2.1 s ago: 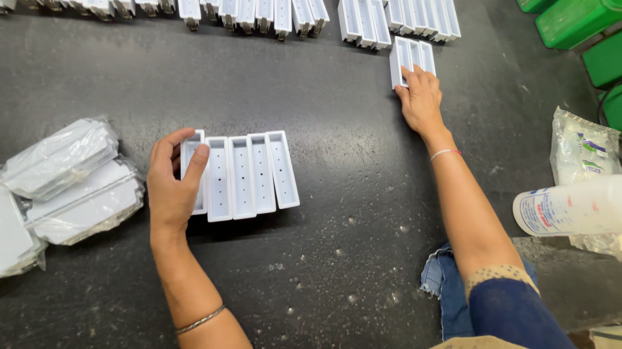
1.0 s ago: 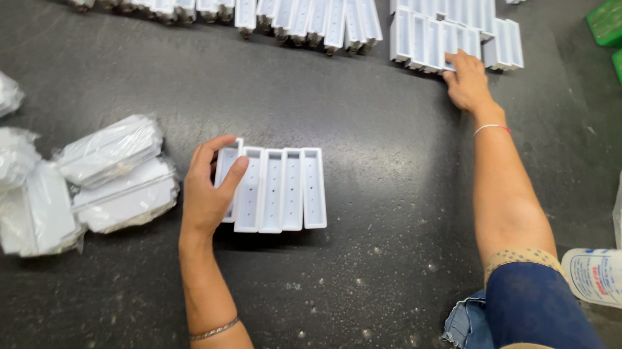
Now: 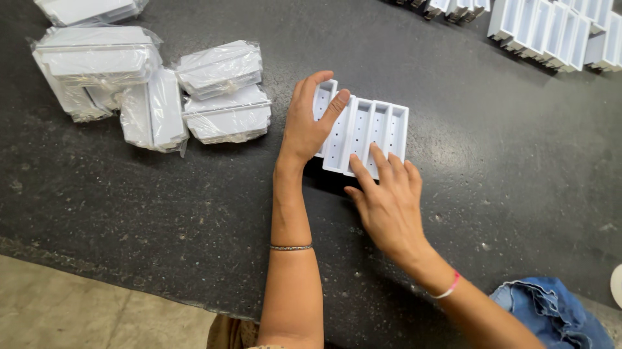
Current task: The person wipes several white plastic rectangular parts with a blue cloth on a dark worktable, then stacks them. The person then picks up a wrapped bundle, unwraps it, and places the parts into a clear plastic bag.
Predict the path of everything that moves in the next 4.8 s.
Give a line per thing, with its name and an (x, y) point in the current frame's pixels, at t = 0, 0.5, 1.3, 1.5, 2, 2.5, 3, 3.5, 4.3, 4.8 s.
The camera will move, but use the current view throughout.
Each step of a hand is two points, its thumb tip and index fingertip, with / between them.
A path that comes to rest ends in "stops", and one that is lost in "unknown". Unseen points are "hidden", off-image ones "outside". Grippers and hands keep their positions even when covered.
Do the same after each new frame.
white rectangular plastic part: (359, 136) (359, 138) (431, 158) (412, 191) (386, 229) (416, 224) stops
white rectangular plastic part: (378, 139) (378, 138) (450, 160) (431, 191) (405, 225) (411, 228) (411, 228) (414, 226) (450, 281) (476, 219)
white rectangular plastic part: (398, 142) (397, 141) (469, 163) (452, 193) (427, 225) (426, 229) (489, 221) stops
right hand: (349, 191)/(355, 154) (360, 183)/(355, 157) (432, 199)/(430, 175) (420, 235)/(414, 209) (399, 280)/(395, 250) (437, 257)/(444, 246) (499, 246)/(507, 241) (394, 285)/(407, 267) (442, 307)/(457, 321) (458, 238)/(476, 245)

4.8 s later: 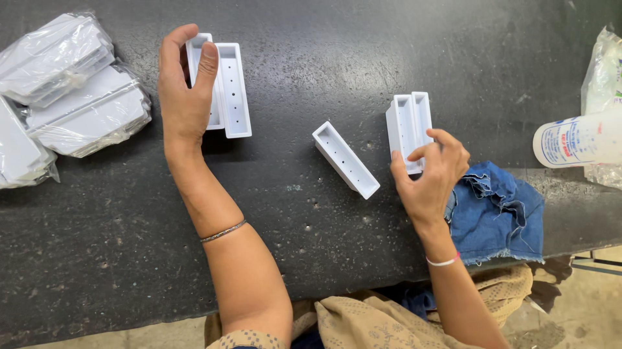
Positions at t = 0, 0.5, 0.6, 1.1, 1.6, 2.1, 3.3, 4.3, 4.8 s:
pair of white plastic parts: (221, 87) (221, 87) (221, 87) (221, 87) (221, 87) (221, 87) (223, 88) (237, 78) (248, 77)
white rectangular plastic part: (406, 134) (408, 109) (413, 87) outside outside outside outside stops
white rectangular plastic part: (423, 126) (427, 103) (433, 82) outside outside outside hidden hidden hidden
left hand: (213, 48)/(197, 30) (213, 47)/(196, 32) (213, 47)/(196, 33) (213, 52)/(195, 36) (212, 55)/(193, 38) (214, 58)/(194, 38) (180, 41)/(183, 26) (174, 31)/(192, 23) (159, 44)/(191, 6)
right hand: (395, 157)/(412, 158) (403, 151)/(413, 120) (410, 129)/(421, 98) (457, 12)/outside outside outside outside (296, 87)/(282, 80) (296, 107)/(261, 88)

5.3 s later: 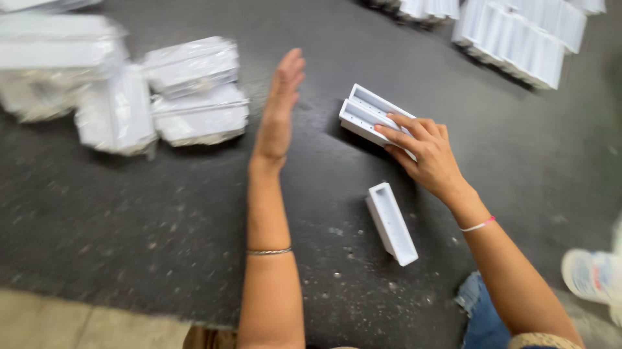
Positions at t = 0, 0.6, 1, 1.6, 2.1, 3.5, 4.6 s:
pair of white plastic parts: (377, 118) (550, 131) (564, 92) (558, 94) (561, 79) hidden hidden
blue denim cloth: (483, 315) (483, 315) (483, 315) (483, 315) (483, 315) (483, 315) (526, 330)
left hand: (280, 75)/(294, 51) (288, 77)/(295, 59) (294, 81)/(297, 67) (303, 83)/(302, 70) (306, 84)/(303, 71) (379, 162)/(375, 162) (435, 166)/(437, 159)
right hand: (391, 151)/(379, 128) (538, 148)/(548, 136) (552, 92)/(555, 89) (567, 121)/(566, 101) (548, 102)/(554, 96) (398, 258)/(394, 244) (480, 259)/(510, 258)

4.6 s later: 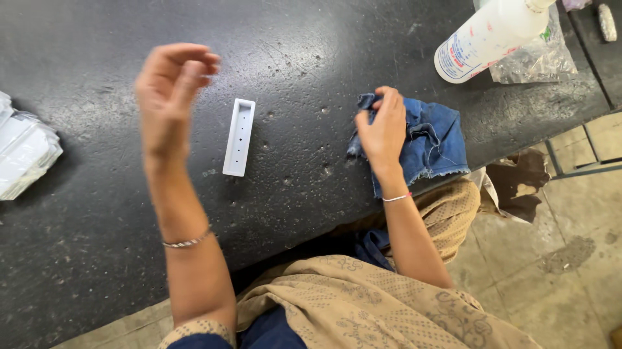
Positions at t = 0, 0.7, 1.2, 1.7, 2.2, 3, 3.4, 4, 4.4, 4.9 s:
white rectangular plastic part: (239, 138) (239, 138) (239, 138) (239, 138) (247, 136) (249, 135) stops
blue denim cloth: (418, 141) (404, 168) (365, 192) (413, 165) (356, 143) (285, 145) (286, 147) (278, 183) (277, 184) (280, 166)
left hand: (207, 64)/(211, 56) (401, 132)/(395, 133) (379, 149)/(369, 139) (269, 163)/(218, 140) (262, 168)/(233, 153) (262, 170)/(237, 160) (261, 168)/(238, 160) (259, 165)/(237, 159) stops
right hand: (362, 111)/(381, 92) (443, 118)/(458, 96) (396, 148)/(384, 146) (447, 120)/(441, 122) (331, 117)/(344, 116) (269, 126)/(272, 116) (272, 139)/(256, 122) (277, 153)/(250, 138) (279, 146)/(252, 134) (284, 132)/(260, 124)

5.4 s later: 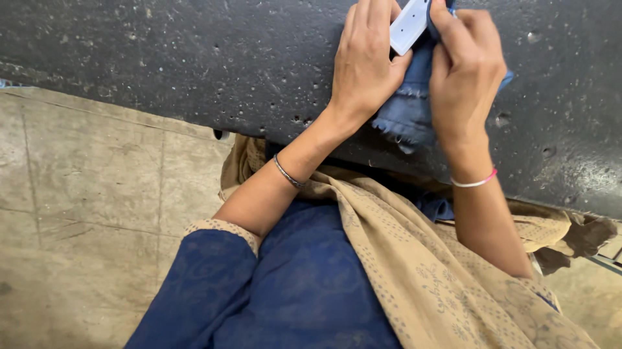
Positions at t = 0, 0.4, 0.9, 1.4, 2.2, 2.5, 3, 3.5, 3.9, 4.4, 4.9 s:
white rectangular plastic part: (413, 19) outside outside outside (438, 10) (437, 2) (437, 2) (436, 5) (434, 4) outside outside
blue denim cloth: (418, 97) (422, 90) (436, 73) (405, 126) (472, 145) (470, 144) (469, 143) (467, 141) (595, 93) outside (593, 38)
left hand: (406, 45)/(395, 17) (403, 43)/(393, 20) (402, 49)/(393, 22) (402, 44)/(393, 22) (398, 46)/(394, 24) (406, 39)/(393, 15) (406, 39)/(394, 15) (406, 44)/(395, 7) (382, 61)/(383, 2) (421, 27)/outside outside
right hand: (457, 38)/(447, 10) (452, 29)/outside (457, 25)/outside (431, 70)/(422, 36) (502, 98)/(514, 74) (499, 98)/(510, 73) (496, 97)/(509, 73) (496, 97)/(508, 73) outside outside outside

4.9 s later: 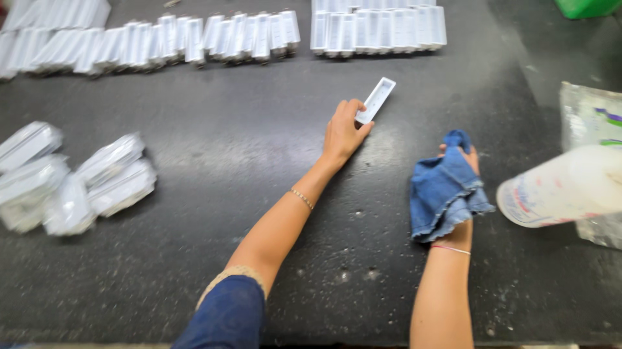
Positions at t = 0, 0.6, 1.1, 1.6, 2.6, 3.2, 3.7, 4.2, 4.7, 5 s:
white rectangular plastic part: (375, 101) (455, 51) (457, 43) (456, 24) hidden hidden hidden (441, 30) hidden hidden
blue denim cloth: (445, 189) (426, 194) (421, 191) (419, 193) (456, 185) (463, 195) (470, 204) (450, 185) (474, 260) (497, 245)
plastic-wrapped bundle of white parts: (111, 160) (111, 160) (111, 160) (111, 160) (111, 160) (111, 160) (119, 155) (232, 152) (299, 171) (294, 168)
left hand: (371, 124)/(361, 110) (450, 76)/(439, 61) (455, 91)/(460, 65) (470, 70)/(465, 44) (278, 212)/(277, 205) (113, 142)/(77, 134) (135, 158)/(107, 148) (227, 155)/(222, 132) (291, 160)/(302, 148) (283, 150)/(297, 146)
right hand: (449, 145)/(450, 142) (438, 151)/(434, 139) (431, 146)/(427, 136) (430, 148)/(426, 136) (449, 149)/(449, 140) unknown

